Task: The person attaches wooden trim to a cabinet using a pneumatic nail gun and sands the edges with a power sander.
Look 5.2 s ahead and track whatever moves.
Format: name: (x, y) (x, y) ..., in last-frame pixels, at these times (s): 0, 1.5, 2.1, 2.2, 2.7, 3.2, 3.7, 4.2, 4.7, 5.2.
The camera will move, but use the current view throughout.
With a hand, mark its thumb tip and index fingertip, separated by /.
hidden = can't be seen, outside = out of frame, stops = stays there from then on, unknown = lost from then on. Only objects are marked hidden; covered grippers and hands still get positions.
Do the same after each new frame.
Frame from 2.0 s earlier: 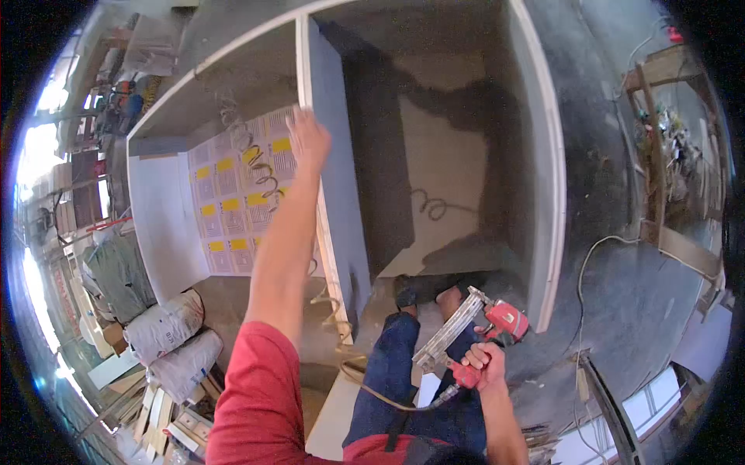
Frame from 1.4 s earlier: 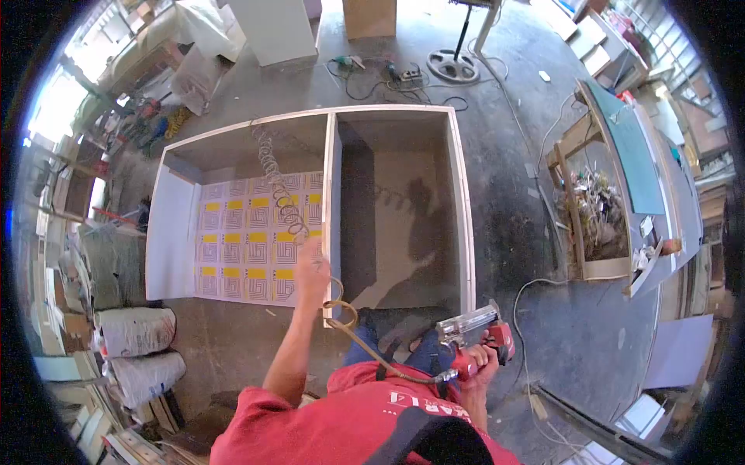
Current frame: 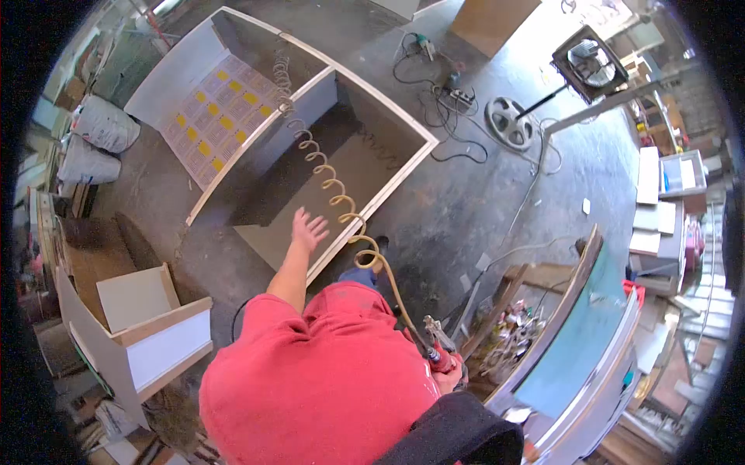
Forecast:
red pneumatic nail gun: (441, 353) (512, 67) outside outside outside outside outside outside outside outside
yellow coiled air hose: (326, 177) (398, 62) outside outside outside outside outside outside (286, 5) (286, 5)
left hand: (303, 208)/(311, 213) (403, 24)/(408, 28) outside outside outside outside outside outside outside outside
right hand: (435, 361)/(448, 354) (516, 61)/(517, 63) outside outside outside outside outside outside outside outside

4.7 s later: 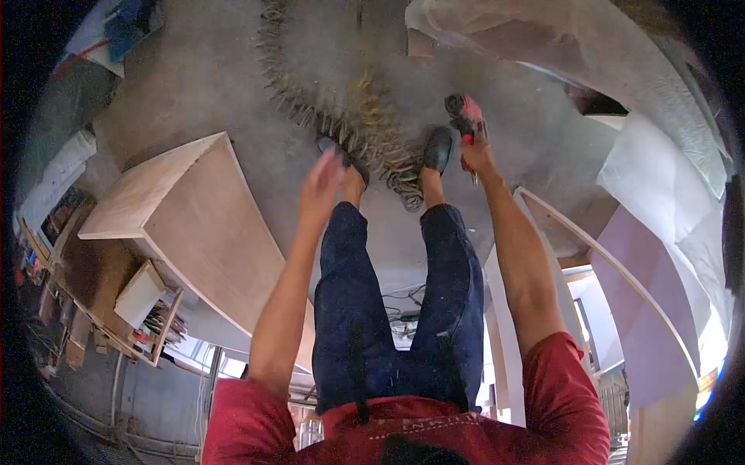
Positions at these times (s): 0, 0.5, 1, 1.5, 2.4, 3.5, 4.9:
red pneumatic nail gun: (468, 126) (458, 89) (447, 99) stops
left hand: (341, 174)/(332, 152) (341, 273)/(331, 254) (319, 269)/(313, 256) (307, 332)/(323, 318) (415, 356)/(416, 348) (413, 383)/(413, 377) (349, 399)/(349, 396)
right hand: (462, 138)/(465, 135) (447, 105)/(458, 92) (458, 186)/(463, 181) (449, 267)/(449, 248) (371, 336)/(378, 326) (323, 364)/(320, 360) (311, 378)/(303, 373)

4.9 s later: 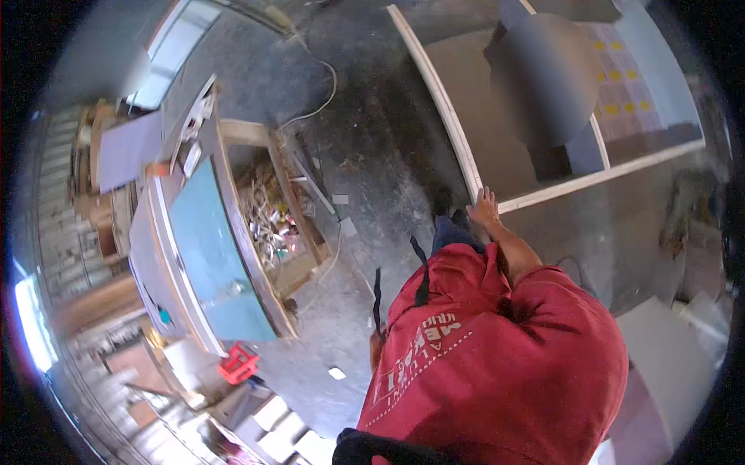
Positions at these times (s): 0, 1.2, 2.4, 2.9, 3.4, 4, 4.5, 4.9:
black standing fan with wheel base: (454, 462) (454, 462) (454, 462) (454, 462) (454, 462) outside outside (436, 461)
left hand: (379, 321)/(376, 316) (249, 110)/(253, 121) outside (99, 407)/(94, 423) (446, 205)/(452, 205) (510, 221)/(509, 221) (501, 256)/(504, 247) (452, 214)/(447, 209)
right hand: (467, 207)/(482, 186) (400, 304)/(403, 296) outside outside (390, 311)/(394, 310) outside outside outside

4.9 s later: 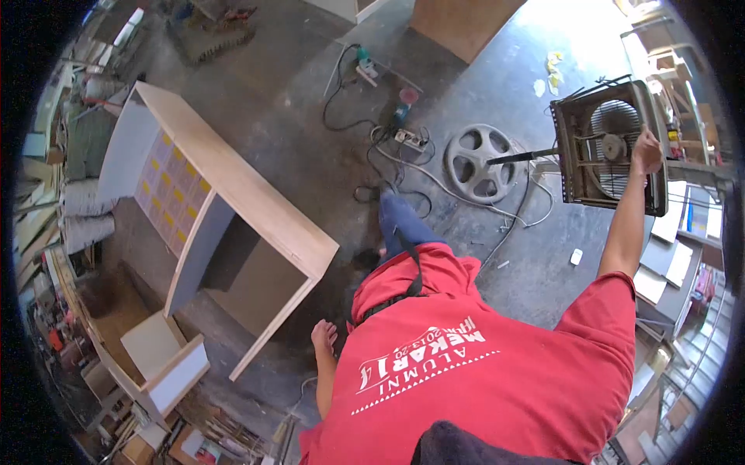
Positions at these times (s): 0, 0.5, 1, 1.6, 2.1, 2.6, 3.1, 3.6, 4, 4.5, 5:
teal power sander with yellow disc: (403, 109) (403, 109) (403, 109) (388, 116) (370, 162) (327, 296) (378, 355) (363, 410) (314, 434) (259, 385) (255, 376)
left hand: (324, 320)/(325, 319) (332, 307)/(330, 305) (393, 313)/(394, 320) (386, 291)/(388, 293) (340, 289)/(334, 284) (361, 286)/(334, 264) (395, 402)/(411, 356) (388, 421)/(377, 404) (345, 440)/(345, 438) (291, 412)/(280, 404) (252, 383)/(237, 381)
right hand: (643, 124)/(646, 132) (442, 115)/(443, 108) (411, 104)/(412, 98) (394, 115)/(394, 109) (373, 167)/(371, 155) (328, 339)/(316, 329) (408, 370)/(379, 348) (359, 421)/(352, 404) (303, 433)/(304, 423) (257, 391)/(257, 381) (255, 387)/(256, 377)

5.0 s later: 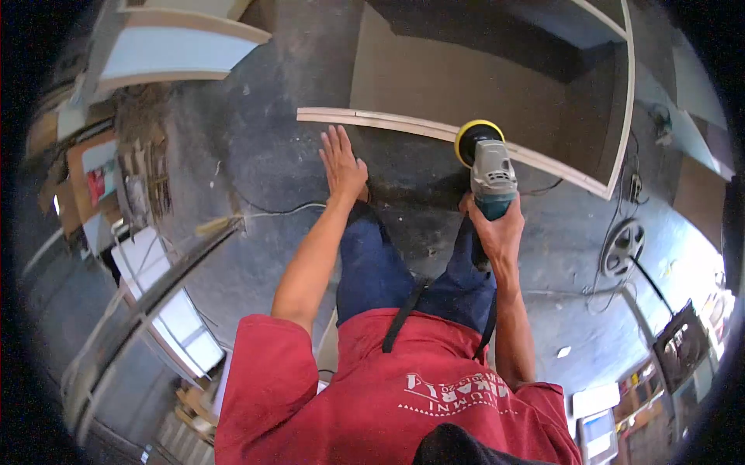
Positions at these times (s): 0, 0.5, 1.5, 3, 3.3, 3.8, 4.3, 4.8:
teal power sander with yellow disc: (492, 186) (413, 164) (359, 141) (536, 187) (487, 173) (351, 137) (343, 139) (485, 168)
left hand: (358, 159)/(339, 128) (334, 147)/(329, 113) (294, 165)/(277, 146) (433, 165)/(435, 127) (389, 149)/(382, 114) (288, 148)/(271, 128) (297, 185)/(281, 164) unknown
right hand: (474, 201)/(499, 190) (394, 172)/(418, 172) (344, 155)/(366, 146) (519, 189)/(533, 192) (472, 180)/(491, 181) (340, 153)/(359, 143) (326, 153)/(348, 146) (467, 173)/(487, 176)

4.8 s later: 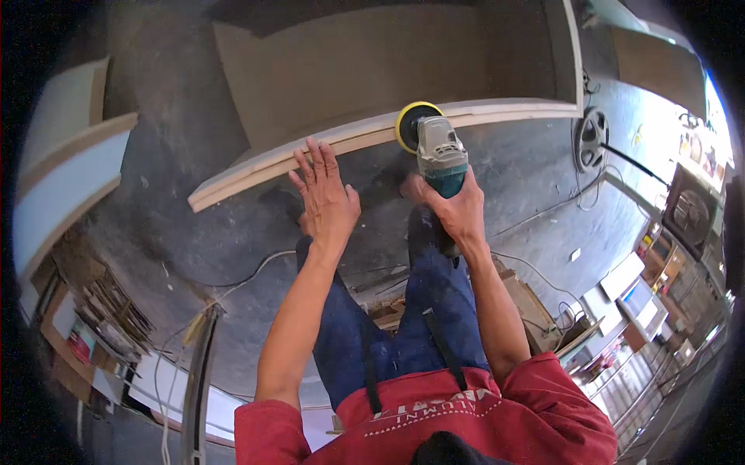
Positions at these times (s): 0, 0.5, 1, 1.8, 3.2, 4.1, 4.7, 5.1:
teal power sander with yellow disc: (442, 160) (553, 149) (514, 151) (601, 157) (597, 144) (605, 188) (593, 166) (568, 144)
right hand: (425, 182)/(450, 170) (540, 163)/(549, 157) (510, 172)/(525, 164) (595, 163)/(596, 162) (592, 154)/(596, 151) (597, 193)/(601, 191) (591, 178)/(595, 172) (567, 163)/(575, 157)

